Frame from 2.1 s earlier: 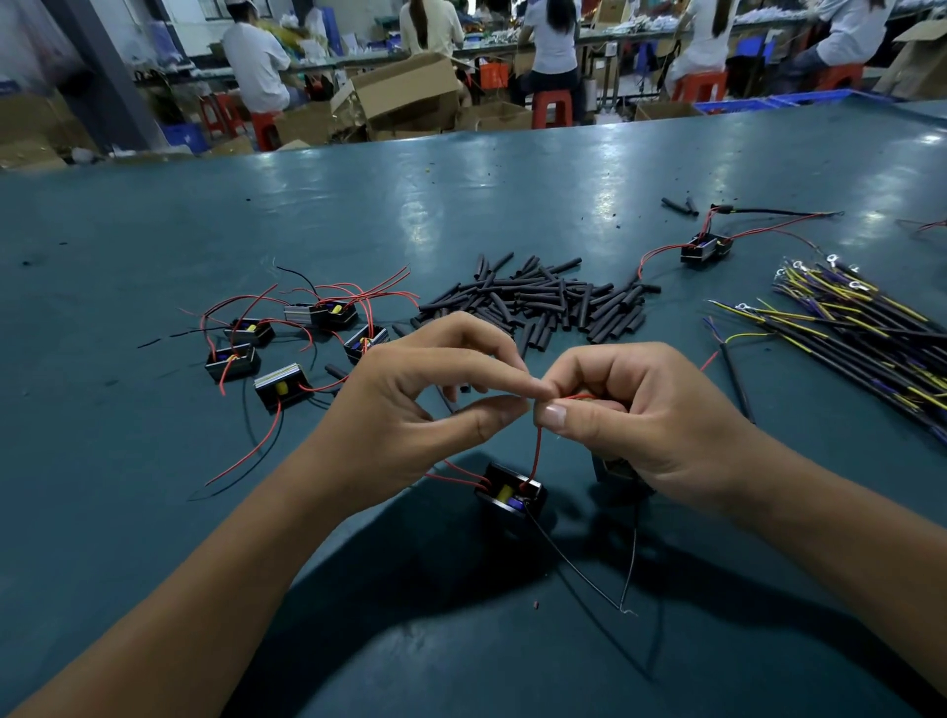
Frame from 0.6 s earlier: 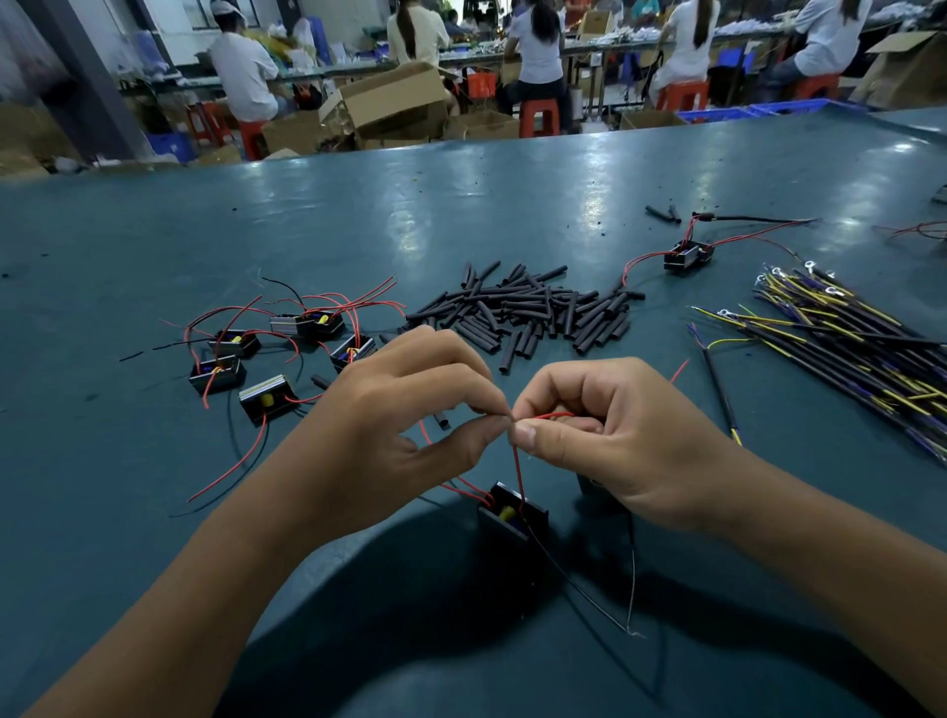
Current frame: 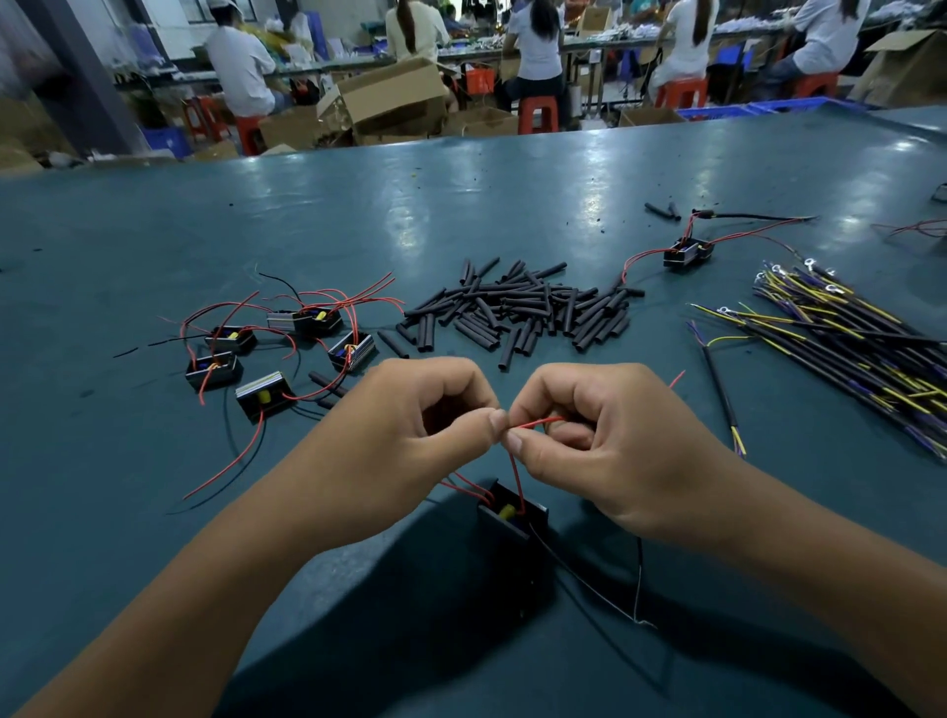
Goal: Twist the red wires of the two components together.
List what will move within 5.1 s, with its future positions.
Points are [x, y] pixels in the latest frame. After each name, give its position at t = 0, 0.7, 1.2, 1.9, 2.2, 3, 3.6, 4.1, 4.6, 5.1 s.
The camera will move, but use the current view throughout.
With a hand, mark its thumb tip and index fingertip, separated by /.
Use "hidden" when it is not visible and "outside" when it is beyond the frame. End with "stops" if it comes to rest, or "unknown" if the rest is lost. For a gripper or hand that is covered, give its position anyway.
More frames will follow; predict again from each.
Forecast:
black component with red and black wires: [512, 514] [514, 505] [519, 512] [519, 561] [544, 580] [533, 559] [532, 557] [517, 537] [516, 530] [517, 540]
black component with red and black wires: [600, 474] [607, 462] [612, 472] [613, 501] [615, 514] [611, 503] hidden hidden hidden hidden
left hand: [511, 412]/[490, 442] [500, 418]/[538, 390] [487, 403]/[524, 390] [510, 421]/[521, 427] [524, 428]/[532, 412] [524, 417]/[508, 434] [526, 450]/[499, 463] [504, 410]/[500, 404] [515, 412]/[501, 438] [511, 411]/[500, 400]
right hand: [501, 439]/[519, 449] [529, 395]/[546, 413] [528, 418]/[539, 430] [525, 458]/[537, 467] [545, 460]/[550, 467] [528, 448]/[540, 458] [512, 439]/[522, 438] [523, 426]/[534, 436] [522, 425]/[532, 427] [524, 431]/[535, 441]

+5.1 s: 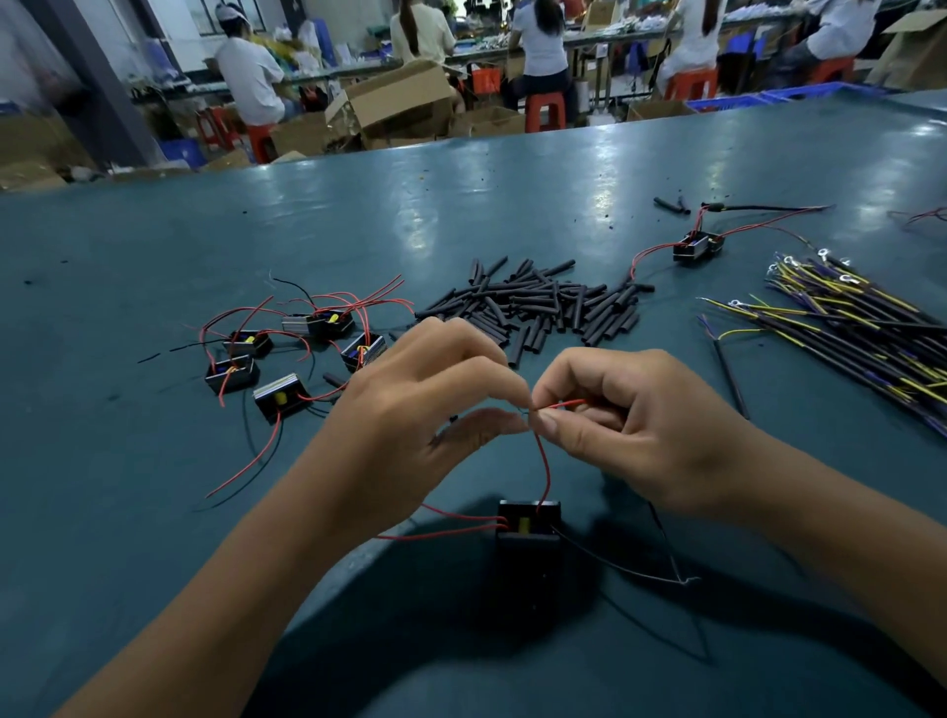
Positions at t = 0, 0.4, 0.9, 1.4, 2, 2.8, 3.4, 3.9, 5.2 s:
black component with red and black wires: [528, 526] [527, 524] [527, 514] [526, 512] [529, 528] [534, 529] [535, 527] [559, 480] [534, 463]
black component with red and black wires: hidden hidden hidden hidden hidden hidden hidden [623, 439] [601, 433]
left hand: [520, 400]/[510, 390] [514, 382]/[501, 389] [522, 404]/[506, 431] [522, 406]/[508, 401] [508, 398]/[502, 399] [517, 407]/[504, 412] [526, 408]/[519, 419] [592, 518]/[587, 481] [535, 386]/[525, 402]
right hand: [534, 419]/[545, 429] [532, 419]/[540, 426] [529, 414]/[535, 410] [532, 406]/[543, 415] [528, 424]/[540, 435] [532, 432]/[543, 440] [534, 429]/[549, 437] [558, 349]/[565, 368] [547, 373]/[535, 381]

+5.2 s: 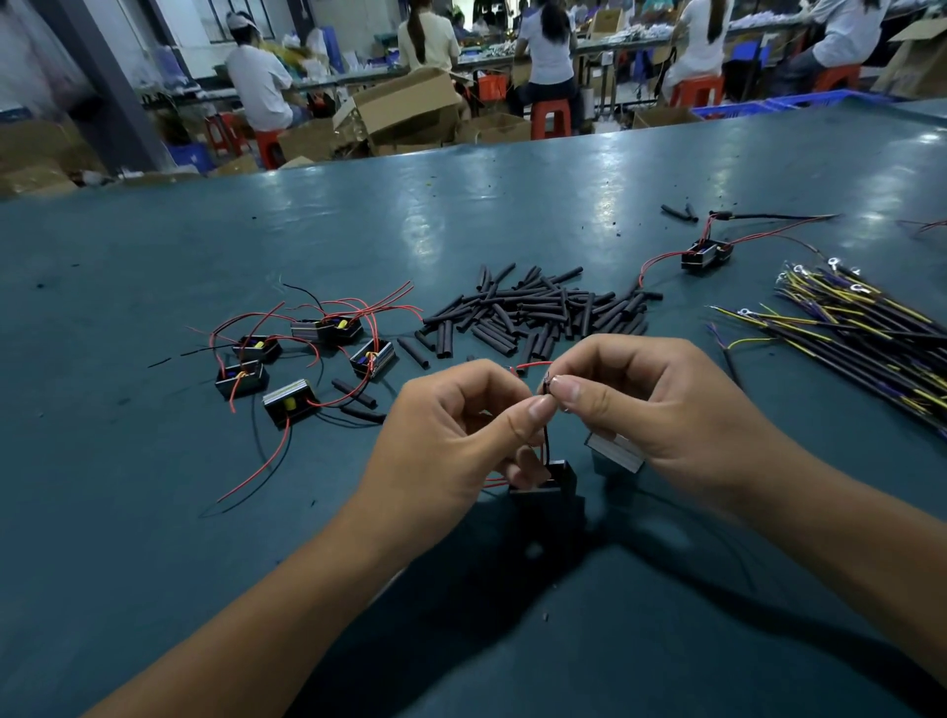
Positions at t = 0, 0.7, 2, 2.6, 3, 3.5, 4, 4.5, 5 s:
black component with red and black wires: [547, 481] [554, 488] [568, 486] [574, 494] [569, 494] [576, 495] [570, 495] [576, 495] [574, 505]
black component with red and black wires: [616, 452] [607, 464] hidden hidden [617, 450] [617, 448] [617, 446] [617, 478] [613, 486]
left hand: [549, 404]/[538, 418] [548, 400]/[542, 368] [501, 395]/[530, 395] [544, 404]/[540, 411] [525, 425]/[515, 445] [526, 397]/[515, 394] [517, 433]/[520, 443] [519, 407]/[534, 394] [526, 396]/[519, 395]
right hand: [561, 391]/[549, 399] [550, 395]/[549, 419] [547, 403]/[550, 417] [552, 399]/[552, 417] [541, 413]/[547, 425] [550, 406]/[553, 420] [539, 422]/[541, 432] [554, 401]/[558, 419] [549, 411]/[549, 428]

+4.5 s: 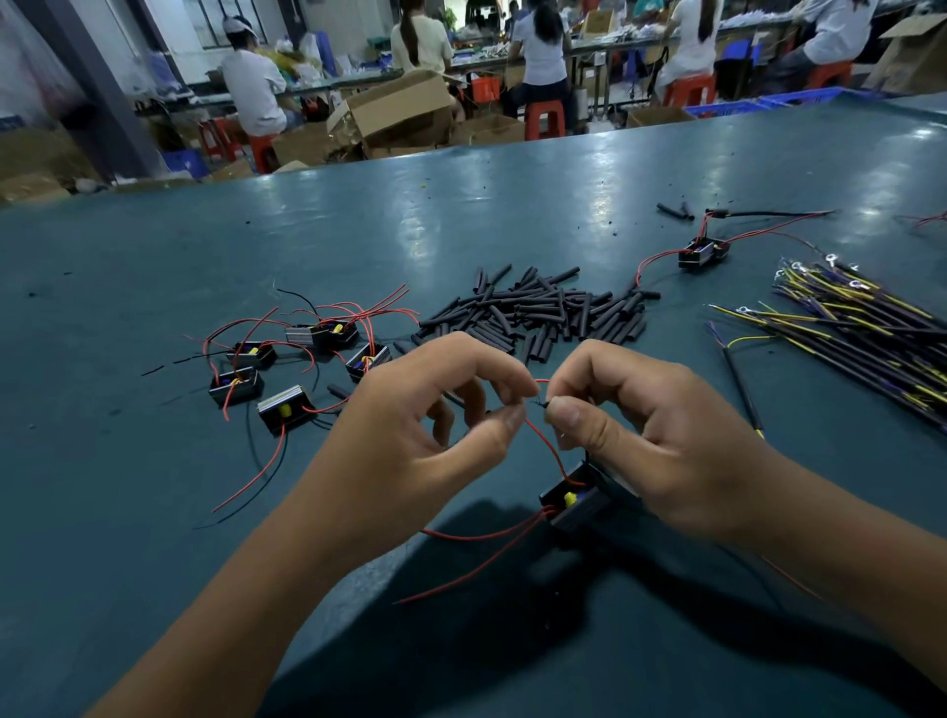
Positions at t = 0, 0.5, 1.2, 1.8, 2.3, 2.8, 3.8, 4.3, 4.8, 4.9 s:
black component with red and black wires: [573, 499] [571, 509] [589, 519] [582, 528] [589, 523] [591, 522] [586, 517] [584, 520] [582, 528] [582, 532]
left hand: [514, 410]/[528, 397] [521, 398]/[514, 398] [529, 425]/[513, 433] [521, 397]/[511, 405] [517, 425]/[514, 433] [513, 422]/[510, 423] [514, 407]/[501, 413] [508, 423]/[505, 427] [521, 435]/[511, 458] [502, 437]/[495, 465]
right hand: [549, 404]/[553, 422] [544, 413]/[545, 431] [545, 415]/[549, 432] [545, 420]/[546, 440] [543, 424]/[542, 433] [541, 424]/[545, 438] [539, 419]/[539, 430] [539, 421]/[542, 432] [531, 410]/[554, 430] [529, 416]/[553, 436]

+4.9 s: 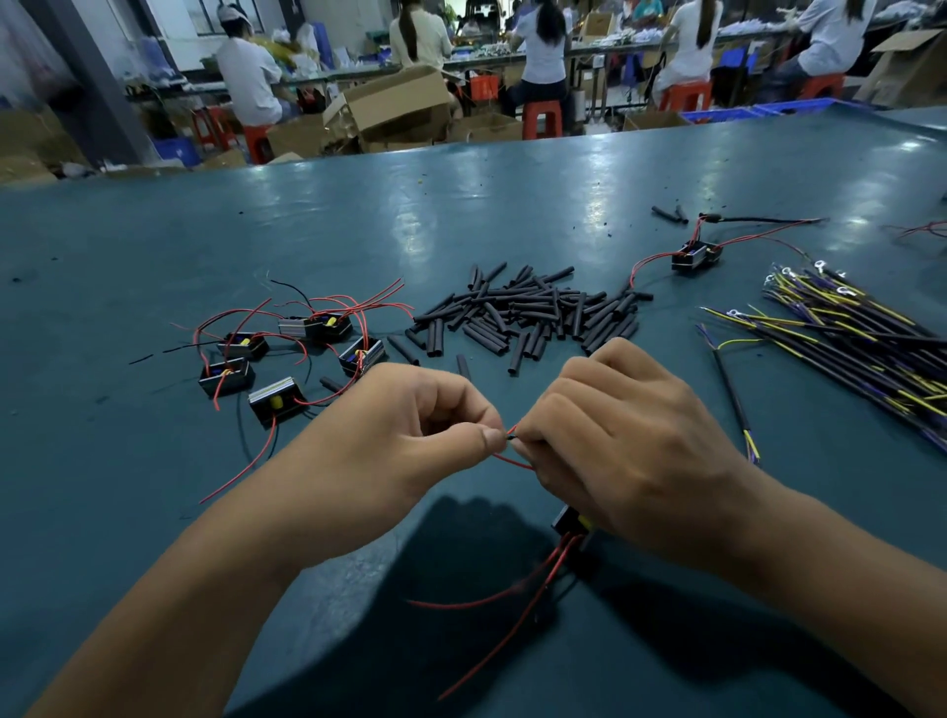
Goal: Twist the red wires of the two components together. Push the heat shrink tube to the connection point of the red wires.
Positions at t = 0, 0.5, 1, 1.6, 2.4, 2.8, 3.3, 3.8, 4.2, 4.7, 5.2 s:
black component with red and black wires: [574, 526] [576, 488] [466, 462] [455, 470] [450, 468] [450, 472] [466, 476] [471, 478] [470, 483] [470, 486] [469, 474]
black component with red and black wires: hidden [611, 457] [605, 462] [607, 435] [590, 438] [590, 438] [582, 454] stops
black heat shrink tube: hidden hidden hidden hidden hidden hidden [562, 328] [551, 335] [548, 336] [536, 359] [526, 394]
left hand: [497, 430]/[490, 458] [556, 527]/[496, 486] [465, 468]/[453, 445] [523, 435]/[509, 434] [507, 421]/[532, 400] [510, 420]/[523, 423] [521, 408]/[542, 402] [522, 406]/[545, 387] [526, 412]/[544, 386] [532, 430]/[543, 364] [501, 448]/[511, 394]
right hand: [524, 409]/[547, 430] [567, 364]/[581, 383] [571, 430]/[549, 385] [572, 452]/[549, 385] [479, 338]/[513, 345] [468, 316]/[509, 332] [563, 313]/[560, 329] [550, 328]/[553, 330] [550, 328]/[552, 333] [538, 352]/[544, 351] [520, 397]/[530, 393]

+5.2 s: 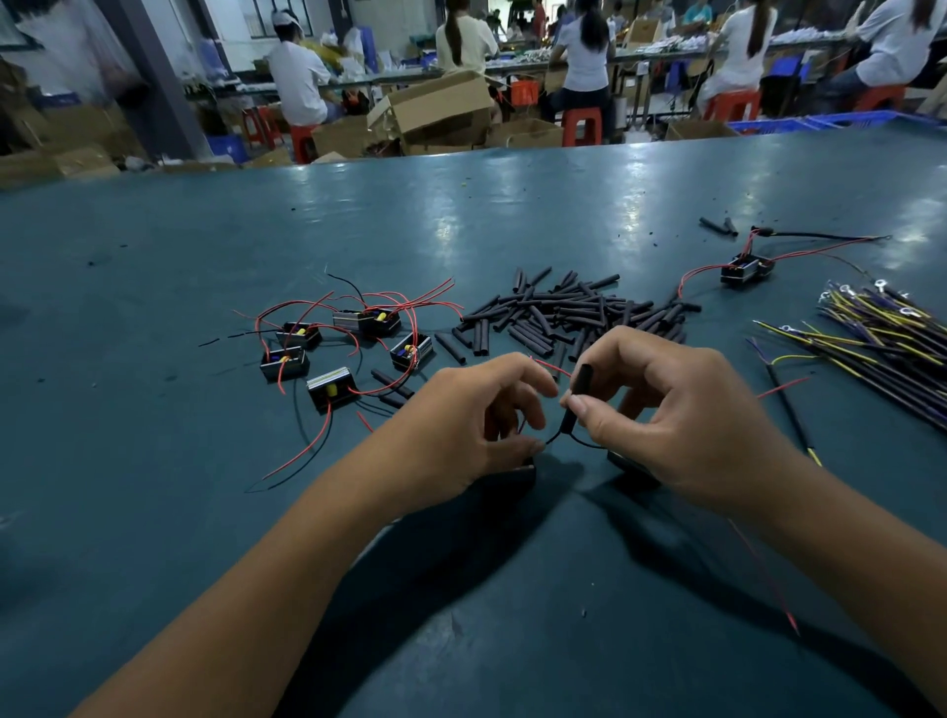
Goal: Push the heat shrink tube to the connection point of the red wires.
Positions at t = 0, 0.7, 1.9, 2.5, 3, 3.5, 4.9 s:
black component with red and black wires: [512, 472] [529, 466] [540, 471] [542, 464] [543, 461] [543, 465] [537, 459]
black component with red and black wires: [633, 465] [633, 465] [623, 451] [609, 457] [609, 448] [605, 452] [590, 442]
black heat shrink tube: [576, 398] [591, 399] [557, 402] [550, 401] stops
left hand: [544, 449]/[557, 398] [549, 442]/[556, 402] [563, 429]/[547, 435] [561, 433]/[545, 442] [556, 420]/[542, 426] [553, 432]/[540, 440] [502, 372]/[516, 387]
right hand: [569, 401]/[580, 397] [585, 405]/[600, 404] [580, 456]/[589, 455] [582, 464]/[590, 416] [571, 440]/[576, 436] [566, 444]/[564, 441] [537, 331]/[539, 346]

